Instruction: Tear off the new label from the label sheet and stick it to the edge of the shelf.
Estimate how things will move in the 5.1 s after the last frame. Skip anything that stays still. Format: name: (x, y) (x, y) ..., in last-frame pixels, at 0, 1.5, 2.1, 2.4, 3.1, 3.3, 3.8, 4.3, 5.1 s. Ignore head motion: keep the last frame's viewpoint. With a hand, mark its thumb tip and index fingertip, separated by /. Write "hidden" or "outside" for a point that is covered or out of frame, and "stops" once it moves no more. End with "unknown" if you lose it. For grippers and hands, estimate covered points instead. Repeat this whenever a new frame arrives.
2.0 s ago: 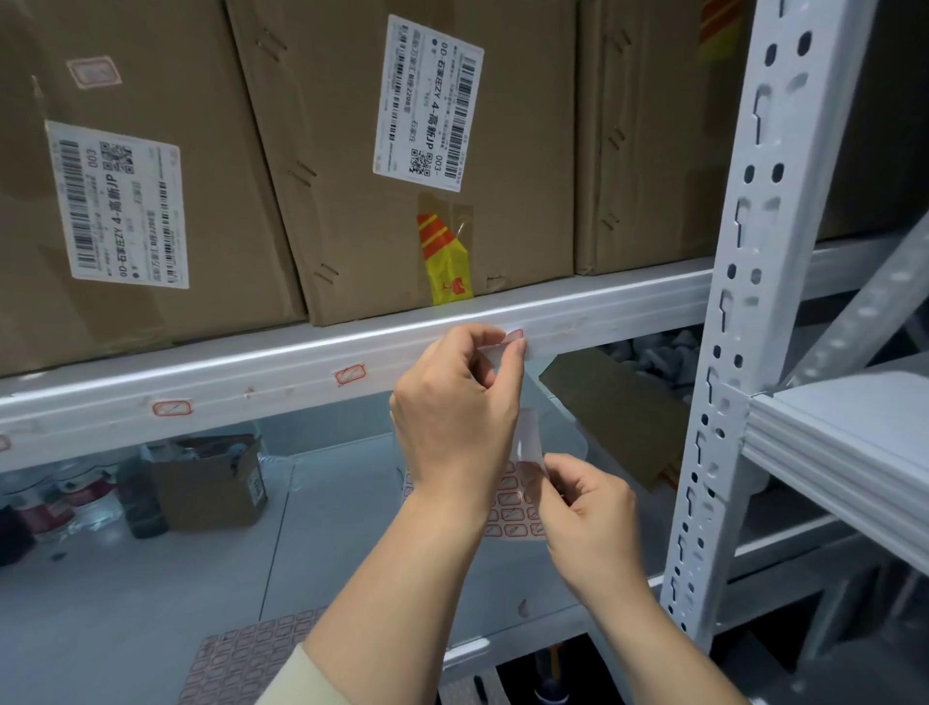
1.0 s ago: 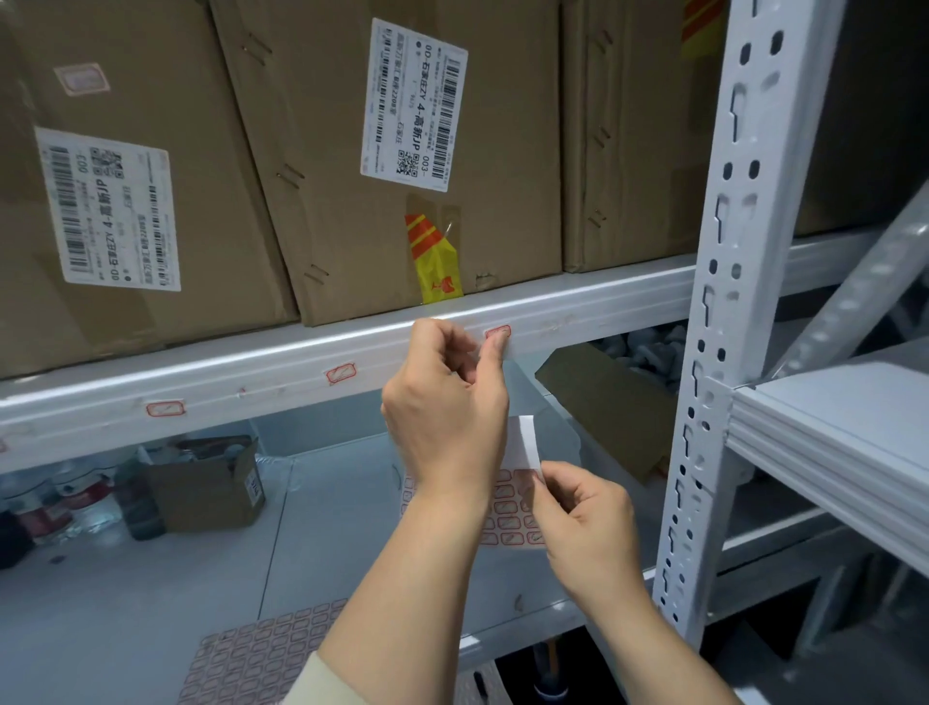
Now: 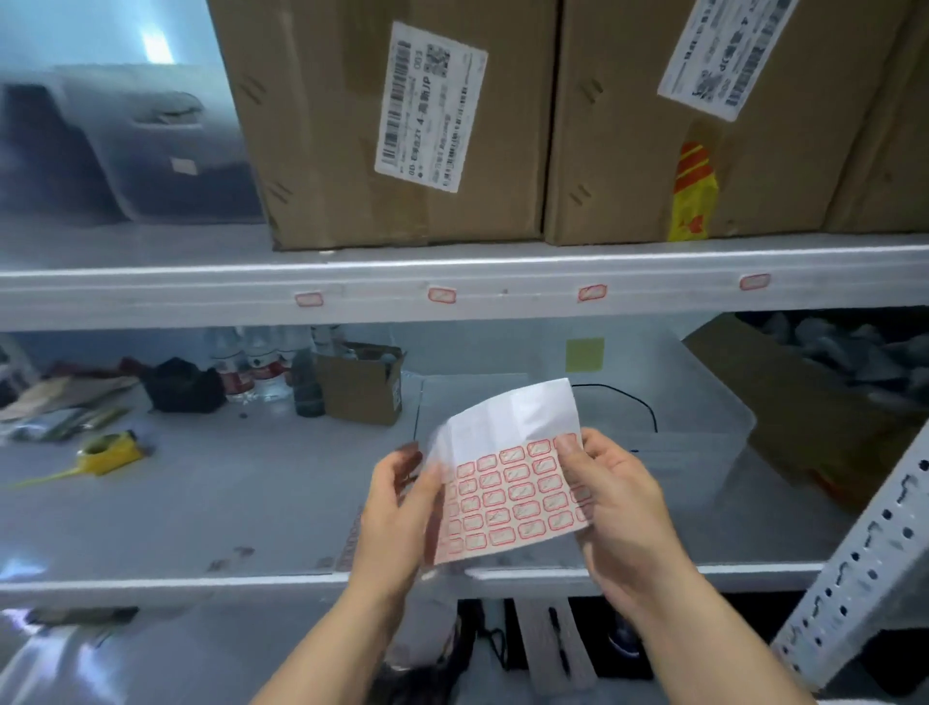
sheet of red-bordered labels: (505, 474) (323, 626) (296, 644) (301, 653) (290, 676) (287, 680) (286, 672) (311, 674) (469, 616)
small red-bordered label: hidden hidden hidden hidden hidden hidden (243, 568) (236, 580) (343, 608)
left hand: (444, 458)/(425, 448) (268, 543)/(259, 544) (241, 552)/(246, 530) (253, 568)/(249, 549) (232, 573)/(239, 546) (228, 567)/(239, 548) (233, 554)/(233, 561) (228, 565)/(242, 573) (348, 616)/(345, 613)
right hand: (557, 440)/(536, 450) (267, 584)/(287, 545) (253, 581)/(251, 567) (260, 587)/(263, 582) (252, 568)/(247, 593) (245, 550)/(244, 594) (244, 567)/(251, 585) (276, 591)/(301, 592) (448, 561)/(467, 586)

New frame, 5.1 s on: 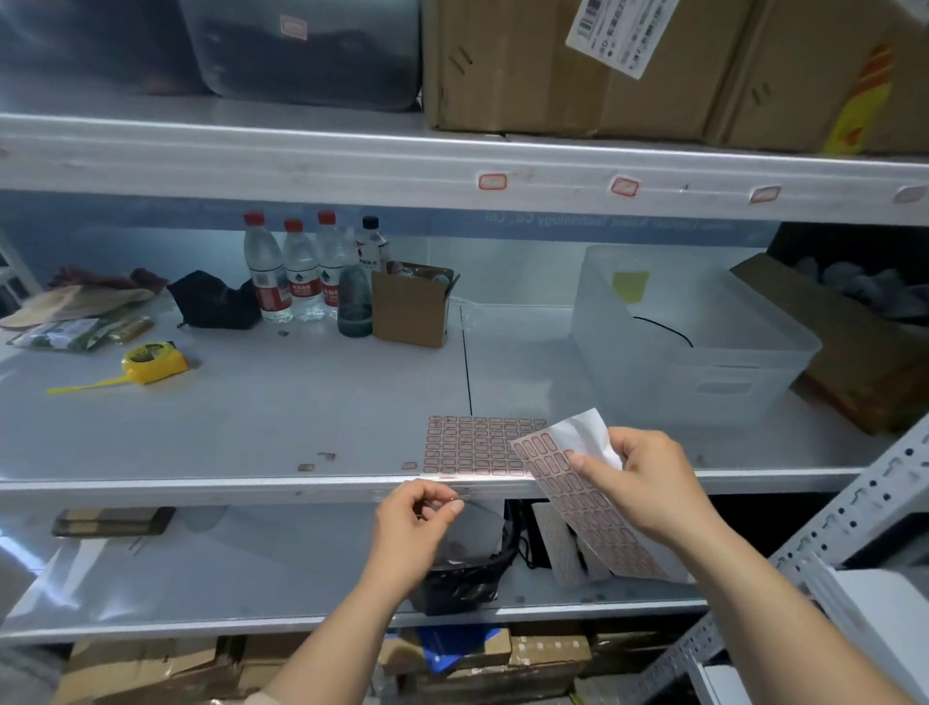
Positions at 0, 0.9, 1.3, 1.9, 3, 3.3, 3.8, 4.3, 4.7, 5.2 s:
sheet of red-bordered labels: (595, 497) (568, 503) (553, 499) (547, 499) (623, 545) (632, 523) (655, 529) (652, 522) (631, 515) (638, 529)
left hand: (456, 506)/(455, 502) (452, 498)/(448, 497) (453, 492)/(447, 495) (453, 487)/(439, 501) (572, 477)/(578, 457) (585, 476)/(594, 455) (596, 463)/(592, 447) (591, 459)/(588, 454) (584, 453)/(572, 455) (582, 456)/(571, 462)
right hand: (572, 452)/(589, 473) (552, 472)/(567, 485) (540, 472)/(553, 481) (533, 474)/(541, 478) (596, 506)/(580, 481) (619, 507)/(604, 448) (631, 471)/(623, 409) (622, 461)/(614, 406) (609, 484)/(613, 415) (605, 490)/(606, 462)

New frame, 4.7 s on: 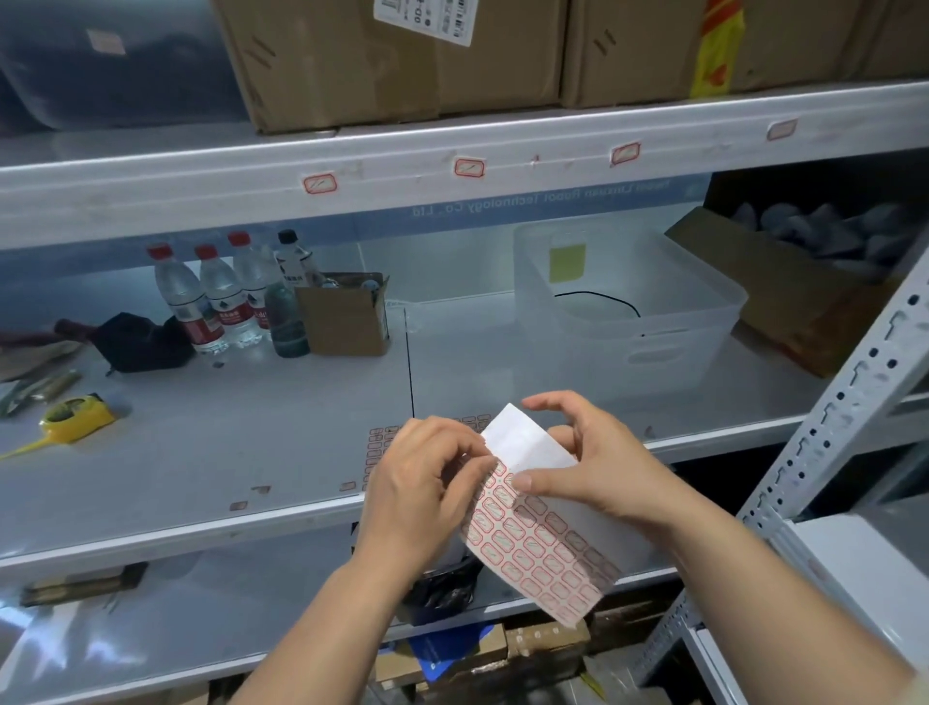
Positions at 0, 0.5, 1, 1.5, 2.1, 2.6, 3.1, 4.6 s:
sheet of red-bordered labels: (543, 513) (557, 525) (567, 496) (572, 486) (558, 485) (568, 480) (577, 479) (597, 483)
small red-bordered label: hidden (489, 468) (453, 444) (447, 523) (458, 509) (480, 499) (483, 490) hidden
left hand: (489, 455)/(481, 459) (489, 458)/(483, 466) (438, 445)/(446, 452) (449, 528)/(437, 531) (462, 511)/(457, 513) (482, 500)/(480, 502) (484, 491)/(480, 495) (551, 437)/(538, 433)
right hand: (514, 486)/(521, 409) (524, 489)/(523, 458) (539, 463)/(552, 447) (552, 454)/(565, 439) (539, 454)/(557, 443) (551, 451)/(571, 442) (560, 451)/(576, 442) (577, 470)/(577, 438)

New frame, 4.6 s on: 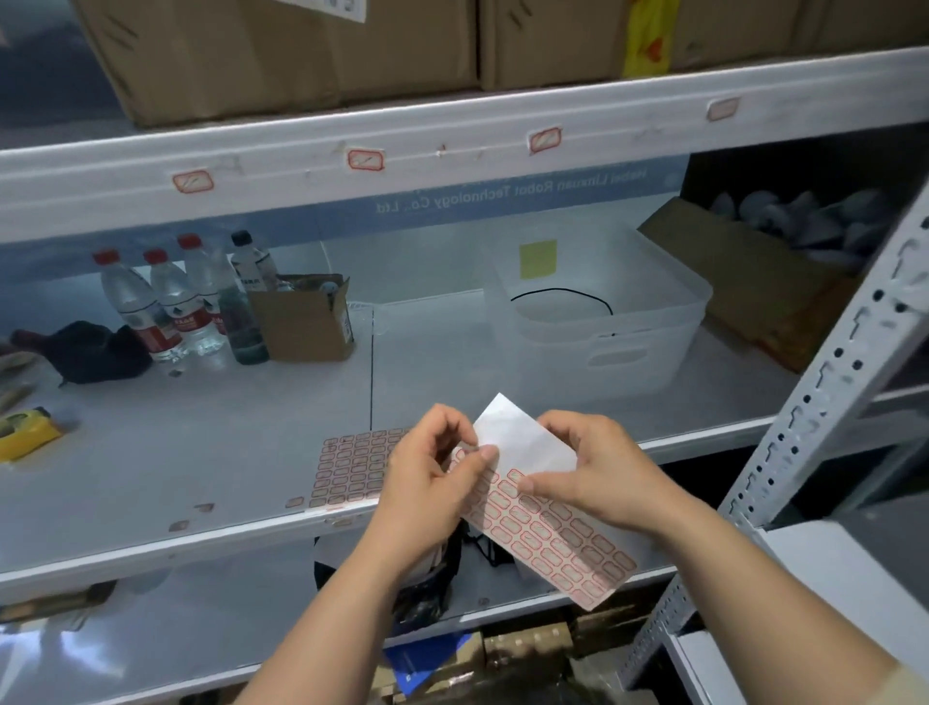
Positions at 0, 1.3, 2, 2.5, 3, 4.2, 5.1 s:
sheet of red-bordered labels: (537, 501) (608, 503) (597, 499) (587, 490) (581, 481) (633, 478) (634, 467)
small red-bordered label: hidden hidden hidden (539, 455) (536, 458) (535, 508) (541, 484)
left hand: (488, 452)/(473, 449) (559, 455)/(554, 447) (547, 456)/(547, 454) (531, 449)/(530, 454) (534, 453)/(535, 459) (539, 515)/(533, 511) (541, 487)/(538, 487)
right hand: (518, 486)/(520, 452) (578, 474)/(573, 417) (571, 470)/(561, 416) (556, 467)/(558, 428) (560, 462)/(568, 444) (619, 469)/(632, 457) (628, 463)/(633, 448)

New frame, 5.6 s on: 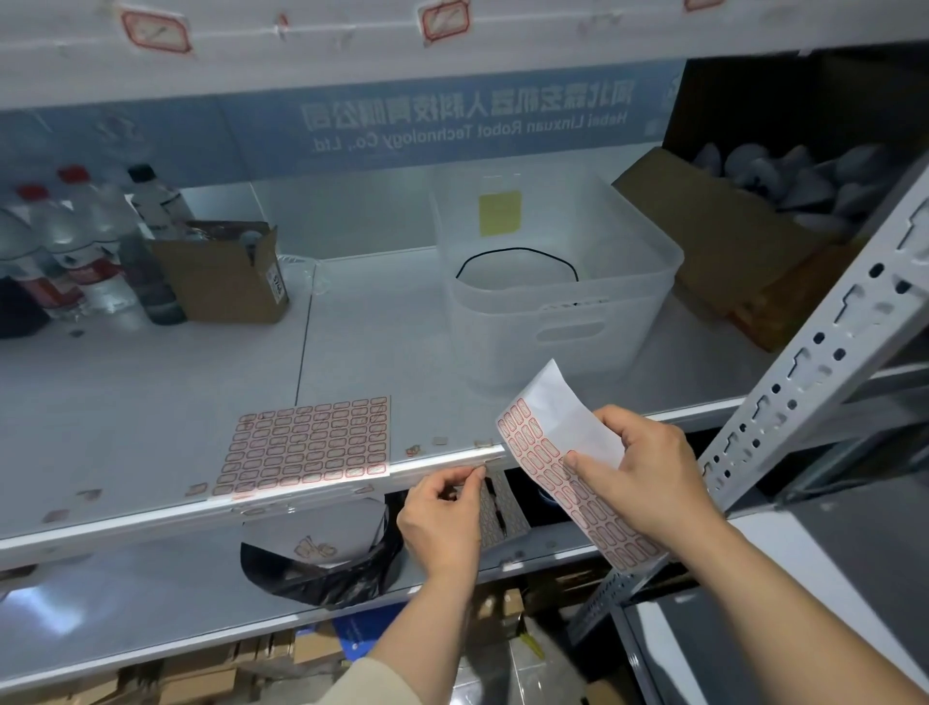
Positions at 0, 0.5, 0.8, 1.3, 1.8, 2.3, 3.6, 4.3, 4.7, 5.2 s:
sheet of red-bordered labels: (572, 459) (567, 474) (579, 468) (577, 479) (581, 509) (590, 505) (583, 479) (582, 468) (580, 461) (639, 400)
small red-bordered label: hidden hidden hidden hidden hidden hidden hidden (550, 434) (544, 426) (536, 468)
left hand: (480, 465)/(475, 469) (473, 460)/(467, 479) (479, 460)/(469, 482) (501, 447)/(497, 440) (540, 452)/(527, 436) (542, 443)/(546, 424) (531, 427)/(542, 412) (533, 427)/(535, 434) (525, 418)/(530, 424) (530, 473)/(533, 467)
right hand: (568, 456)/(576, 440) (558, 470)/(575, 454) (563, 459)/(577, 441) (559, 468)/(570, 445) (554, 483)/(554, 441) (576, 496)/(566, 446) (560, 445)/(563, 410) (569, 445)/(570, 411) (576, 445)/(577, 418) (659, 402)/(657, 381)

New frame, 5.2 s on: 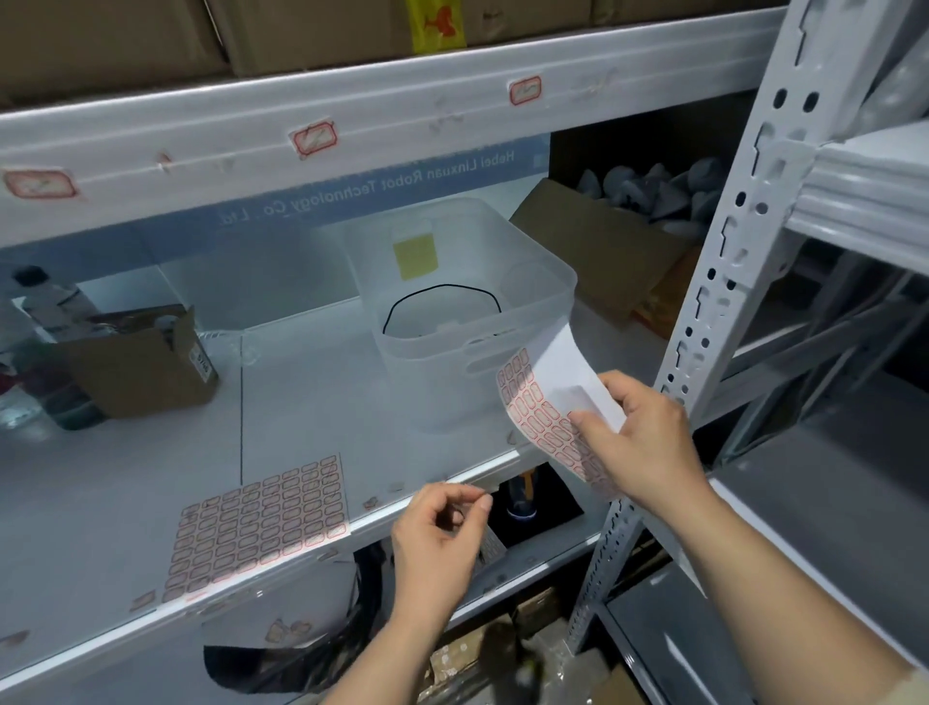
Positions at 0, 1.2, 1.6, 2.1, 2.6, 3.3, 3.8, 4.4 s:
sheet of red-bordered labels: (563, 411) (582, 404) (578, 409) (578, 411) (579, 414) (547, 444) (436, 456) (317, 425)
small red-bordered label: (488, 494) (527, 463) (526, 463) (525, 462) (525, 463) hidden hidden hidden
left hand: (483, 500)/(484, 494) (529, 462)/(526, 461) (526, 460)/(523, 461) (522, 455)/(525, 469) (520, 456)/(521, 468) (452, 418)/(456, 420) (365, 426)/(371, 428) (218, 446)/(226, 450)
right hand: (580, 410)/(574, 392) (599, 412)/(598, 395) (599, 417)/(595, 398) (600, 419)/(596, 395) (597, 419)/(594, 404) (560, 439)/(557, 415) (479, 460)/(483, 438) (430, 372)/(428, 362)

